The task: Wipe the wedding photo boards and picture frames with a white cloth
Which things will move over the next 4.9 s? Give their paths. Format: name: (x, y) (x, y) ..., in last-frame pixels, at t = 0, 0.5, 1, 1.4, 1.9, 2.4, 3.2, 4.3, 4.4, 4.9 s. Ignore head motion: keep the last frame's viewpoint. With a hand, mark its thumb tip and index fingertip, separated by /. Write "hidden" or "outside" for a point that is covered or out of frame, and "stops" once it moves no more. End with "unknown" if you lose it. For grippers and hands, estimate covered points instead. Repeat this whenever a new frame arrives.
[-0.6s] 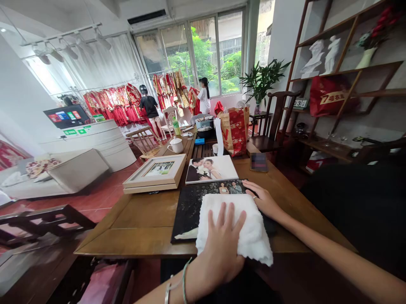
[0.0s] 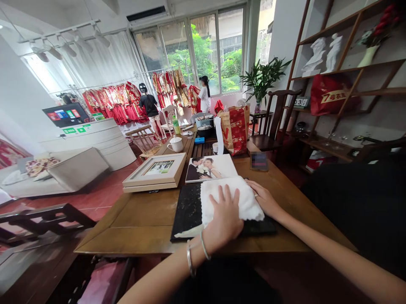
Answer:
white cloth: (230, 199) (233, 203) (241, 221) (218, 204) (212, 230) (200, 196) (193, 205) (195, 195) (195, 193) (196, 232)
left hand: (243, 221)/(238, 190) (247, 226)/(242, 193) (255, 249)/(251, 207) (228, 225)/(228, 194) (214, 260)/(224, 215) (202, 209)/(211, 190) (195, 219)/(204, 198) (201, 206)/(204, 186) (202, 201)/(203, 184) (193, 269)/(207, 220)

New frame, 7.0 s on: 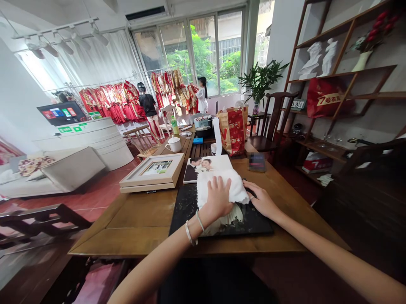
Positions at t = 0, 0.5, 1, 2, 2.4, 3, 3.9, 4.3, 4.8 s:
white cloth: (221, 187) (235, 210) (245, 232) (222, 213) (215, 205) (212, 188) (201, 191) (202, 226) (192, 196)
left hand: (231, 203)/(229, 179) (248, 234)/(244, 196) (264, 269)/(254, 215) (233, 239)/(234, 202) (224, 228)/(226, 196) (218, 200)/(222, 181) (209, 202)/(211, 183) (199, 257)/(217, 215) (196, 211)/(203, 190)

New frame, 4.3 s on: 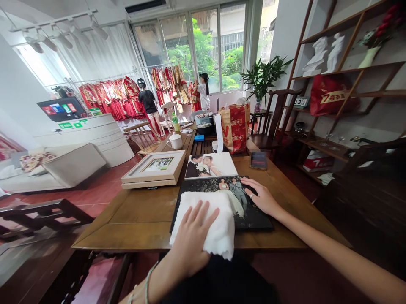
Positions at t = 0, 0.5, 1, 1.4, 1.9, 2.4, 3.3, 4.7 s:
white cloth: (204, 222) (194, 193) (195, 204) (191, 193) (192, 214) (197, 207) (224, 229) (216, 202)
left hand: (200, 252)/(218, 211) (197, 207)/(205, 187) (197, 222)/(209, 196) (196, 202)/(201, 188) (194, 228)/(204, 207) (201, 223)/(212, 200) (225, 261)/(236, 214) (225, 222)/(226, 192)

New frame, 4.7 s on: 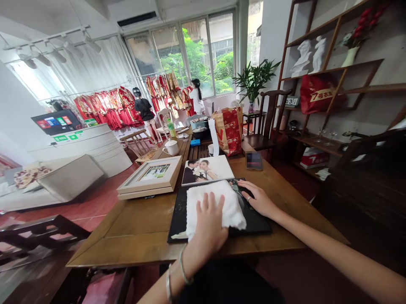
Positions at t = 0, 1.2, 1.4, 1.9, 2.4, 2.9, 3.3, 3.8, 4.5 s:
white cloth: (214, 208) (227, 217) (220, 195) (241, 236) (225, 201) (216, 196) (223, 216) (206, 193) (211, 207)
left hand: (223, 228)/(223, 197) (240, 242)/(236, 205) (234, 209)/(228, 185) (253, 272)/(250, 219) (240, 214)/(233, 187) (227, 210)/(222, 187) (236, 243)/(233, 203) (215, 206)/(215, 184) (216, 227)/(221, 197)

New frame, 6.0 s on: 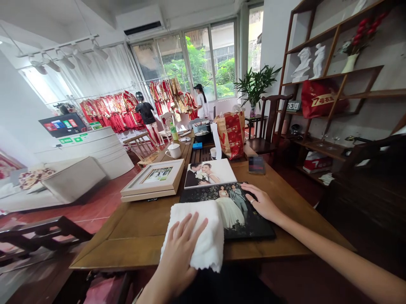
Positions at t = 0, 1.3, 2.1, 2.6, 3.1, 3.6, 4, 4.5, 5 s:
white cloth: (193, 234) (195, 196) (203, 195) (218, 223) (224, 213) (222, 198) (230, 210) (236, 211) (240, 233)
left hand: (185, 268)/(206, 222) (201, 208)/(203, 190) (212, 205)/(210, 186) (228, 249)/(228, 212) (240, 236)/(234, 202) (235, 213)/(231, 190) (241, 226)/(238, 197) (253, 235)/(244, 201) (257, 267)/(247, 218)

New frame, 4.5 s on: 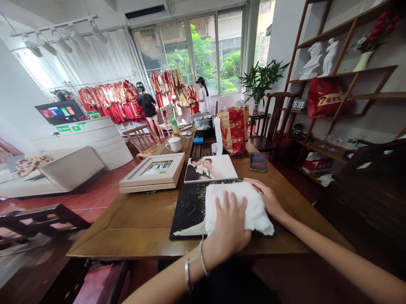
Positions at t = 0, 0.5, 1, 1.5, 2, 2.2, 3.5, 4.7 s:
white cloth: (237, 208) (239, 229) (201, 190) (212, 226) (195, 213) (196, 233) (199, 198) (239, 215)
left hand: (252, 231)/(245, 197) (255, 263)/(247, 215) (210, 201)/(210, 183) (212, 257)/(226, 218) (195, 235)/(207, 209) (191, 253)/(210, 221) (204, 212)/(208, 196) (256, 241)/(250, 205)

